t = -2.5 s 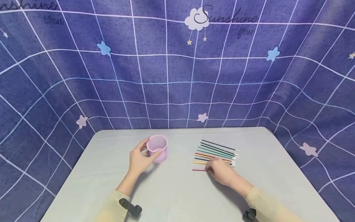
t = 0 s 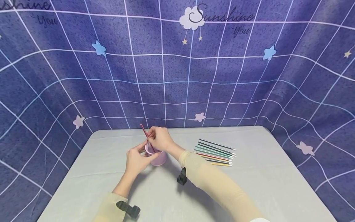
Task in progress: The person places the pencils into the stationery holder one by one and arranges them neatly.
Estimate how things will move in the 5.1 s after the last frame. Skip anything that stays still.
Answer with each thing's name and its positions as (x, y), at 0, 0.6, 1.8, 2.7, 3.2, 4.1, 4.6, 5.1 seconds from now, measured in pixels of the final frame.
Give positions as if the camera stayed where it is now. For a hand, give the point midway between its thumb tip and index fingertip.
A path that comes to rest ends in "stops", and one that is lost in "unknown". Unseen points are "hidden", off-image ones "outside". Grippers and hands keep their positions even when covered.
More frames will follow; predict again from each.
dark navy pencil: (217, 144) (217, 144) (217, 144) (217, 145) (217, 146) (193, 115) (165, 120) (153, 134)
right hand: (144, 137) (150, 132) (207, 133) (216, 146) (216, 147) (191, 119) (161, 124) (150, 138)

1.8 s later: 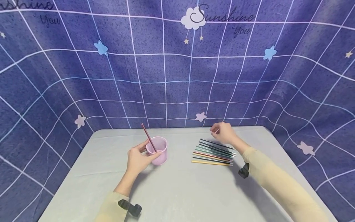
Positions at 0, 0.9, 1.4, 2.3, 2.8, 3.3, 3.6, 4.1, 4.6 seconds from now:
dark navy pencil: (219, 144) (218, 144) (218, 145) (194, 114) (166, 119) (154, 133) (152, 137) stops
right hand: (207, 132) (217, 146) (217, 147) (192, 119) (163, 123) (152, 137) stops

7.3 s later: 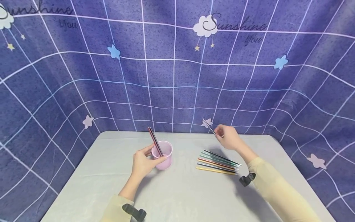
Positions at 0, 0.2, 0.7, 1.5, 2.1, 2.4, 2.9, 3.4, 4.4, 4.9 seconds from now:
dark blue pencil: (214, 133) (203, 124) (175, 123) (159, 140) stops
right hand: (212, 134) (201, 128) (172, 126) (157, 140) (157, 143) (159, 139) (172, 128) (200, 129) (218, 156) (217, 156)

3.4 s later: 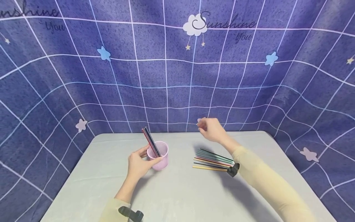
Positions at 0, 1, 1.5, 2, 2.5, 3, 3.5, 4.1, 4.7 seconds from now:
dark green pencil: (219, 155) (219, 155) (218, 155) (216, 148) (201, 127) (177, 119) (160, 132) (156, 141) (155, 141)
right hand: (195, 128) (214, 154) (213, 155) (212, 148) (198, 128) (174, 121) (157, 133) (153, 141) (153, 142)

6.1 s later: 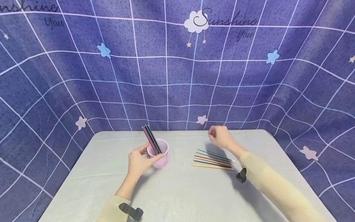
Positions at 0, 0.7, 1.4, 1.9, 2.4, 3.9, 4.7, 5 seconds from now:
green pencil: (216, 155) (216, 155) (215, 155) (215, 152) (207, 136) (160, 136) (157, 138) (157, 139)
right hand: (206, 135) (208, 149) (206, 152) (207, 149) (198, 134) (156, 134) (153, 136) (155, 135)

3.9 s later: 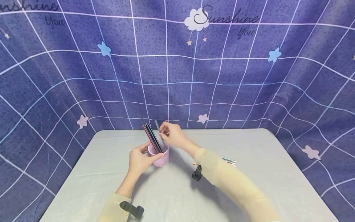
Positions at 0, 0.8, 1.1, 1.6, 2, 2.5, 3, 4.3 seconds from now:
light teal pencil: (215, 156) (215, 156) (215, 156) (215, 156) (215, 156) (215, 156) (215, 156) (201, 124)
right hand: (156, 133) (153, 135) (156, 134) (178, 131) (196, 139) (202, 148) (202, 153) (193, 117)

